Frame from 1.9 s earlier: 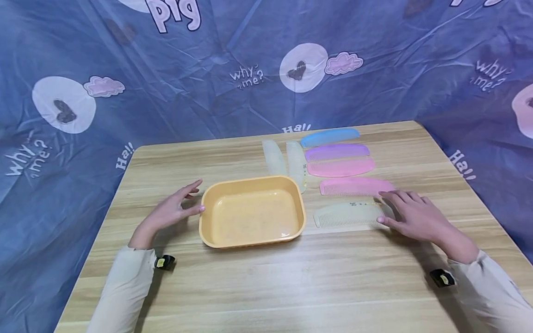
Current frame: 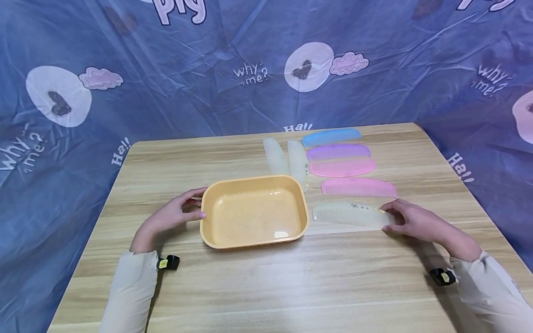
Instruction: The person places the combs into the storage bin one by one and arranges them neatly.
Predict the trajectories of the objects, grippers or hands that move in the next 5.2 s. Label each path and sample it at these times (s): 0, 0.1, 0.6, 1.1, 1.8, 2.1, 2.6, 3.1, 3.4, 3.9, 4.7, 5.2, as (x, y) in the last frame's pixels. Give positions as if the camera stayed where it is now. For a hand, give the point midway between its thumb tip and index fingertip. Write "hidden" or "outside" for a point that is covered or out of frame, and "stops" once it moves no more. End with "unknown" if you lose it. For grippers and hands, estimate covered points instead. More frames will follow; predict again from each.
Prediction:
translucent white comb: (351, 214) (352, 213) (352, 213) (353, 212) (363, 195) (355, 190) (323, 191) (290, 204) (283, 211) (279, 217) (270, 220) (266, 220)
right hand: (392, 222) (391, 222) (391, 220) (393, 218) (407, 206) (401, 202) (368, 198) (332, 204) (324, 208) (316, 211) (306, 217) (302, 217)

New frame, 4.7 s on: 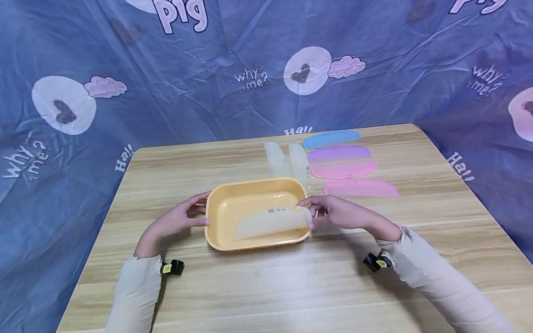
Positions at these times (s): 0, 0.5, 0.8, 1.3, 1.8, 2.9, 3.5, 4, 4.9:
translucent white comb: (273, 221) (269, 222) (266, 225) (263, 230) (260, 226) stops
right hand: (309, 218) (304, 218) (302, 220) (301, 223) (301, 220) (287, 214) (277, 213) (276, 217) (277, 220)

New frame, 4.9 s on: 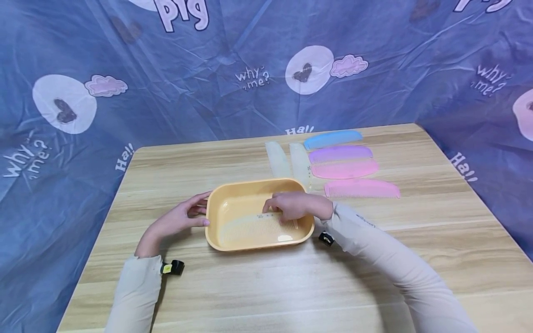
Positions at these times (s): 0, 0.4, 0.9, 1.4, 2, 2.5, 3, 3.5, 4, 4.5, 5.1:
right hand: (278, 220) (279, 225) (279, 224) (275, 209) (290, 198) (329, 185) (370, 182) (396, 185) (406, 188) (407, 186) (404, 192)

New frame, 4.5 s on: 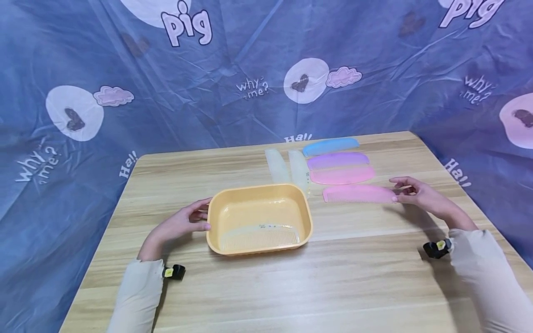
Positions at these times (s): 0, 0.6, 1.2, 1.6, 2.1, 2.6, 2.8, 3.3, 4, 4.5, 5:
pink comb: (360, 193) (359, 193) (359, 193) (358, 194) (360, 194) (361, 194) (361, 195) (365, 192) (371, 193) (368, 196) (386, 203)
right hand: (400, 190) (398, 195) (394, 195) (394, 197) (396, 197) (394, 197) (395, 197) (398, 205) (405, 204) (404, 205) (395, 201)

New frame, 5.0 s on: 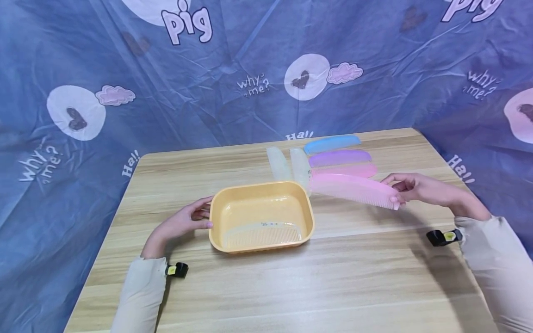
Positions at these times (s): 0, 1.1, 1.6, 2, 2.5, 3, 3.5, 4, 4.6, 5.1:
pink comb: (355, 188) (302, 205) (279, 218) (275, 220) (263, 225) (261, 228) (262, 230) (262, 229) (263, 233) (263, 233)
right hand: (394, 197) (340, 208) (315, 216) (310, 216) (296, 219) (293, 224) (296, 225) (298, 224) (297, 219) (301, 212)

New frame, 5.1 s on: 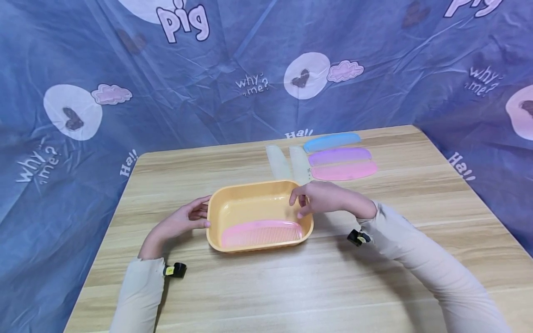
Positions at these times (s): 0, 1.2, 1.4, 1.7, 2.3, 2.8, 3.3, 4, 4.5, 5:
right hand: (301, 213) (344, 176) (352, 169) (362, 162) (375, 157) (379, 162) (383, 165) (381, 168) stops

